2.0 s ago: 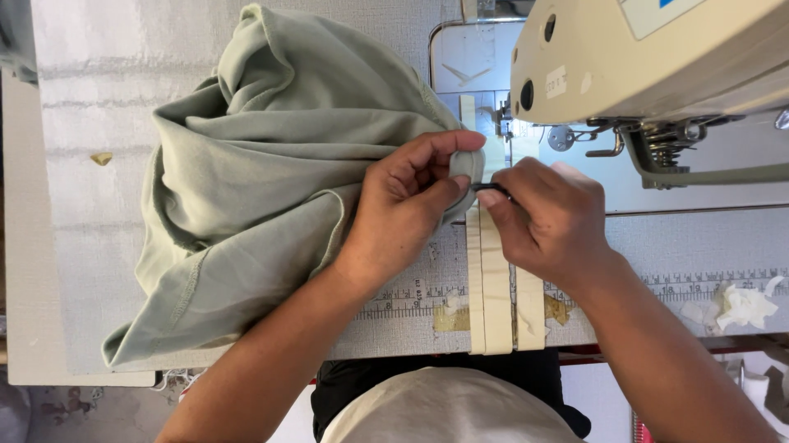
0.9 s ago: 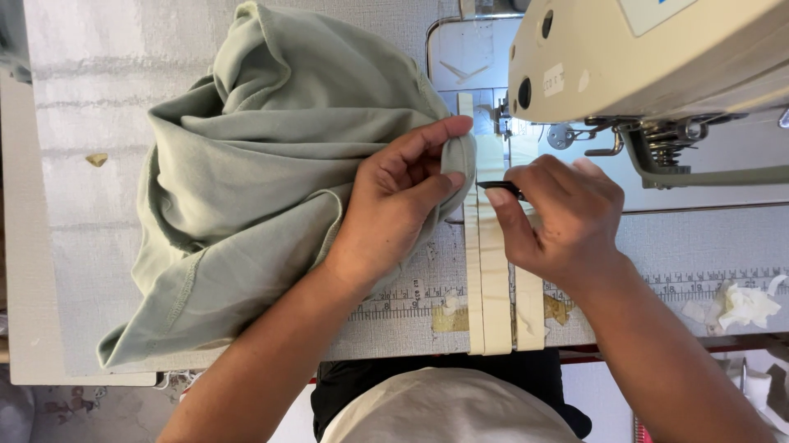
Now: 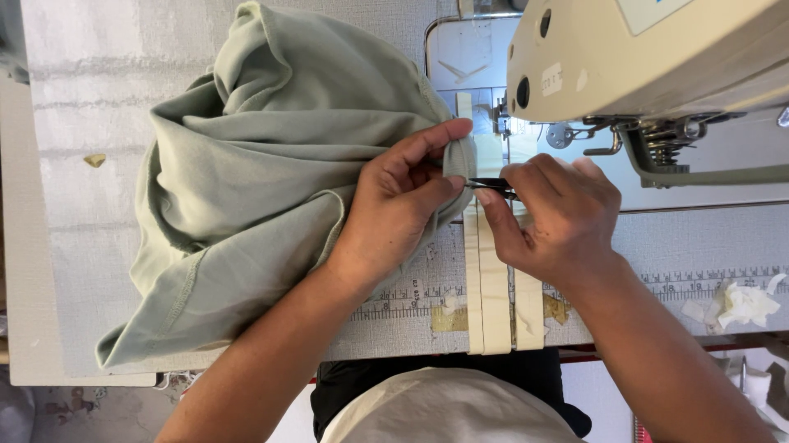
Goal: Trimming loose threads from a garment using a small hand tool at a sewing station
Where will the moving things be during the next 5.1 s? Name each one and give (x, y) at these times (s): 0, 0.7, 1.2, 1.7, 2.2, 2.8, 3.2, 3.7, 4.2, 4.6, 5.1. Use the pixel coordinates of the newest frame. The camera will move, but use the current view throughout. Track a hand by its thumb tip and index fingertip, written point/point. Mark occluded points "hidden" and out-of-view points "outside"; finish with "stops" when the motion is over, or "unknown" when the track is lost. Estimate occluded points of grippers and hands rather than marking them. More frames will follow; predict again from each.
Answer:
black thread snips: (496, 185) (498, 186) (494, 190) (496, 189) (493, 191) (495, 190) (493, 191) (494, 193) (490, 193) (475, 217) (504, 181)
left hand: (463, 182)/(471, 125) (460, 181)/(460, 113) (464, 185)/(468, 117) (458, 187)/(458, 111) (458, 189)/(460, 114) (456, 186)/(451, 106) (454, 185)/(449, 108) (456, 187)/(452, 108) (455, 189)/(456, 112) (457, 175)/(462, 123) (459, 175)/(479, 135)
right hand: (485, 186)/(507, 184) (488, 186)/(511, 189) (489, 191)/(505, 197) (485, 192)/(506, 192) (484, 193)/(506, 198) (486, 193)/(507, 194) (484, 190)/(511, 196) (484, 192)/(509, 195) (481, 196)/(504, 195) (470, 215)/(495, 222) (496, 183)/(515, 188)

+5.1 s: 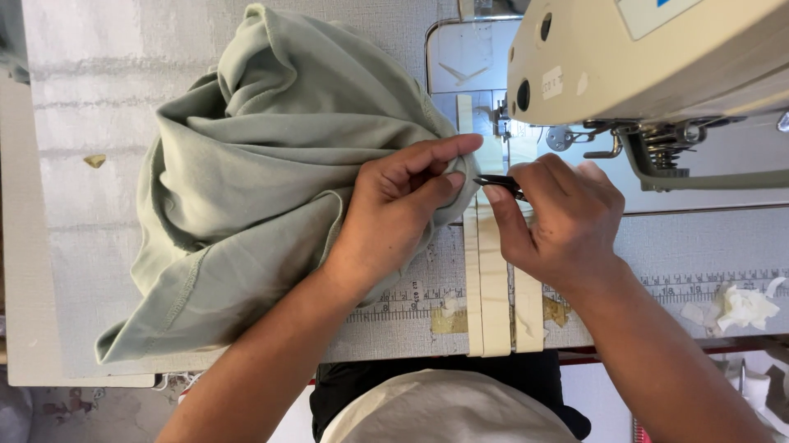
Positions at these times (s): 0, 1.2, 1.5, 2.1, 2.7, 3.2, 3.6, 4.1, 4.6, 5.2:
pale sage green garment: (285, 174) (288, 201) (244, 356) outside outside (315, 284) (360, 252) (350, 234) (359, 223) (342, 216)
black thread snips: (503, 182) (549, 188) (617, 335) hidden outside (515, 439) (616, 240) (585, 330) (599, 252) (570, 210)
left hand: (458, 176)/(478, 136) (468, 198)/(490, 151) outside unknown
right hand: (495, 184)/(514, 189) (516, 204)/(527, 193) (509, 325)/(500, 330) outside outside (502, 417)/(481, 347) (576, 211)/(572, 208) (549, 294)/(544, 316) (544, 221)/(551, 221) (541, 216)/(548, 193)

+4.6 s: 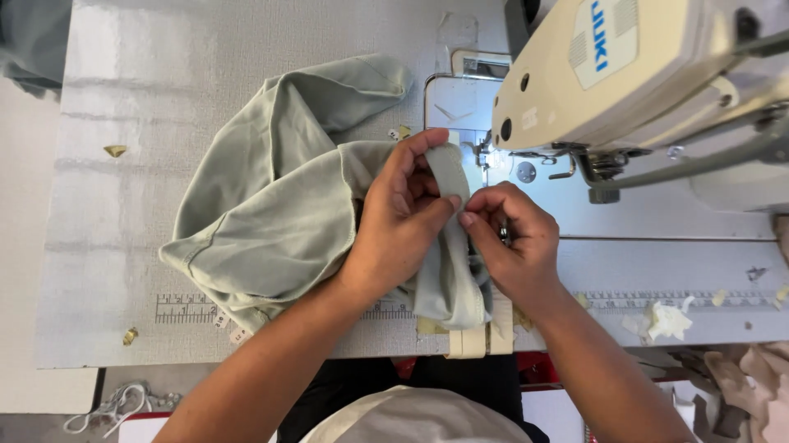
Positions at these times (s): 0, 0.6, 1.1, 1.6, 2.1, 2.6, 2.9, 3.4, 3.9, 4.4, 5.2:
pale sage green garment: (320, 203) (307, 194) (307, 190) (308, 190) (309, 193) (308, 192) (309, 191) (310, 193) (311, 189) (309, 185) (329, 217)
black thread snips: (503, 231) (483, 201) (475, 200) (475, 202) (471, 210) (472, 211) (476, 206) (475, 209) (483, 205) (501, 203) (513, 380)
left hand: (456, 202)/(446, 133) (439, 194)/(418, 123) (436, 204)/(430, 128) (439, 200)/(427, 123) (441, 196)/(410, 112) (435, 201)/(410, 117) (437, 200)/(410, 115) (436, 196)/(405, 115) (438, 205)/(432, 127) (438, 194)/(435, 111) (466, 297)/(392, 160)
right hand: (465, 209)/(469, 207) (462, 204)/(468, 190) (462, 194)/(470, 191) (466, 198)/(470, 193) (458, 206)/(465, 204) (459, 209)/(467, 203) (463, 202)/(471, 198) (464, 203)/(472, 201) (471, 201)/(478, 195) (487, 179)/(481, 188) (465, 354)/(479, 318)

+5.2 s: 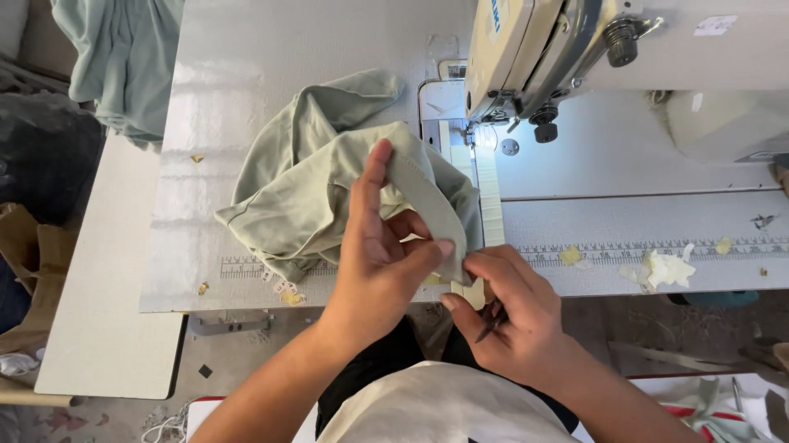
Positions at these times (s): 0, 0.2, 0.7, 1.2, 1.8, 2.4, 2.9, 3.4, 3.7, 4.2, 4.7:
black thread snips: (492, 316) (492, 292) (492, 256) (500, 265) (503, 258) (504, 258) (499, 257) (500, 254) (524, 245) (489, 253) (493, 253)
left hand: (446, 245)/(384, 145) (425, 232)/(423, 223) (452, 247)/(451, 214) (467, 260)/(468, 220) (468, 261)/(462, 207) (462, 255)/(465, 212) (470, 255)/(462, 204) (468, 253)/(471, 207) (456, 240)/(422, 162) (458, 245)/(410, 153) (460, 250)/(416, 163)
right hand: (450, 295)/(462, 267) (460, 269)/(462, 270) (476, 271)/(480, 250) (498, 273)/(485, 257) (503, 273)/(494, 249) (508, 270)/(499, 249) (503, 268)/(499, 250) (504, 267)/(499, 249) (523, 259)/(512, 243) (494, 266)/(490, 246) (498, 264)/(493, 249)

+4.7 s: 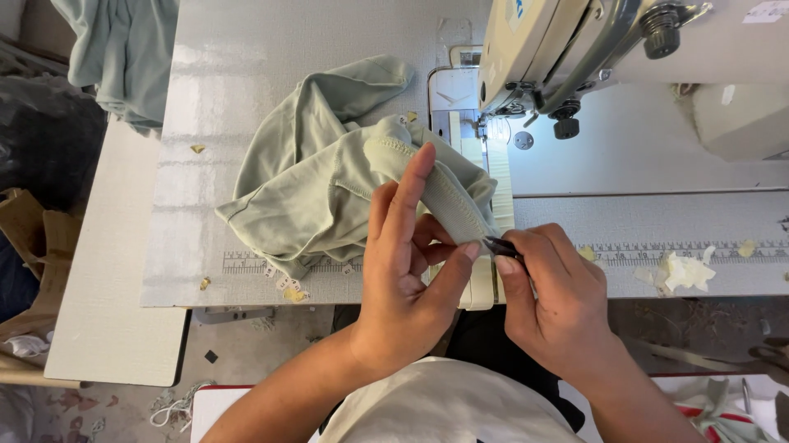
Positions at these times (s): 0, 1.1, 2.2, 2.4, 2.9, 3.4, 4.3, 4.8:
pale sage green garment: (349, 174) (355, 174) (386, 200) (381, 217) (381, 258) (347, 179) (358, 187) (360, 187)
black thread snips: (503, 247) (521, 243) (510, 241) (530, 238) (541, 189) (494, 234) (501, 208) (497, 208)
left hand: (469, 243)/(424, 152) (483, 250)/(448, 164) (336, 177)/(346, 121) (327, 200)/(340, 181) (368, 182)/(388, 185) (455, 179)/(451, 153) (470, 201)/(479, 181) (471, 202)/(483, 186)
right hand: (508, 259)/(503, 244) (527, 253)/(511, 247) (483, 223)/(478, 180) (470, 207)/(463, 198) (472, 181)/(460, 168) (478, 240)/(482, 207) (490, 207)/(505, 209) (488, 207)/(504, 211)

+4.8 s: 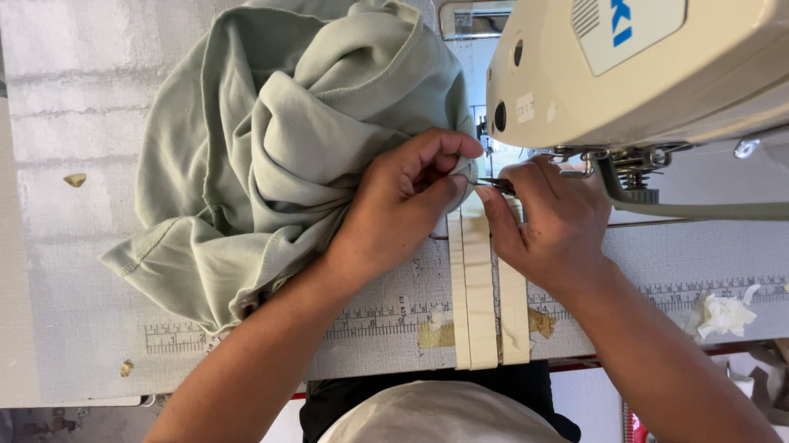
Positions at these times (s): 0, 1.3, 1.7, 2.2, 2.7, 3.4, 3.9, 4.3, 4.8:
pale sage green garment: (296, 162) (299, 164) (302, 161) (310, 155) (308, 155) (309, 154) (304, 156) stops
black thread snips: (499, 185) (498, 187) (521, 188) (520, 240) (530, 232) (552, 215) (517, 192) (516, 189) (503, 193)
left hand: (463, 179)/(482, 156) (463, 176)/(476, 149) (469, 178)/(481, 151) (473, 185)/(487, 160) (477, 196)/(492, 157) (464, 177)/(485, 168) (467, 180)/(481, 151) stops
right hand: (487, 186)/(507, 187) (485, 187)/(500, 181) (506, 190)/(504, 182) (509, 200)/(506, 201) (509, 197)/(509, 199) (533, 184)/(534, 187) (499, 195)/(511, 173) (506, 189)/(510, 169) (495, 194)/(505, 178)

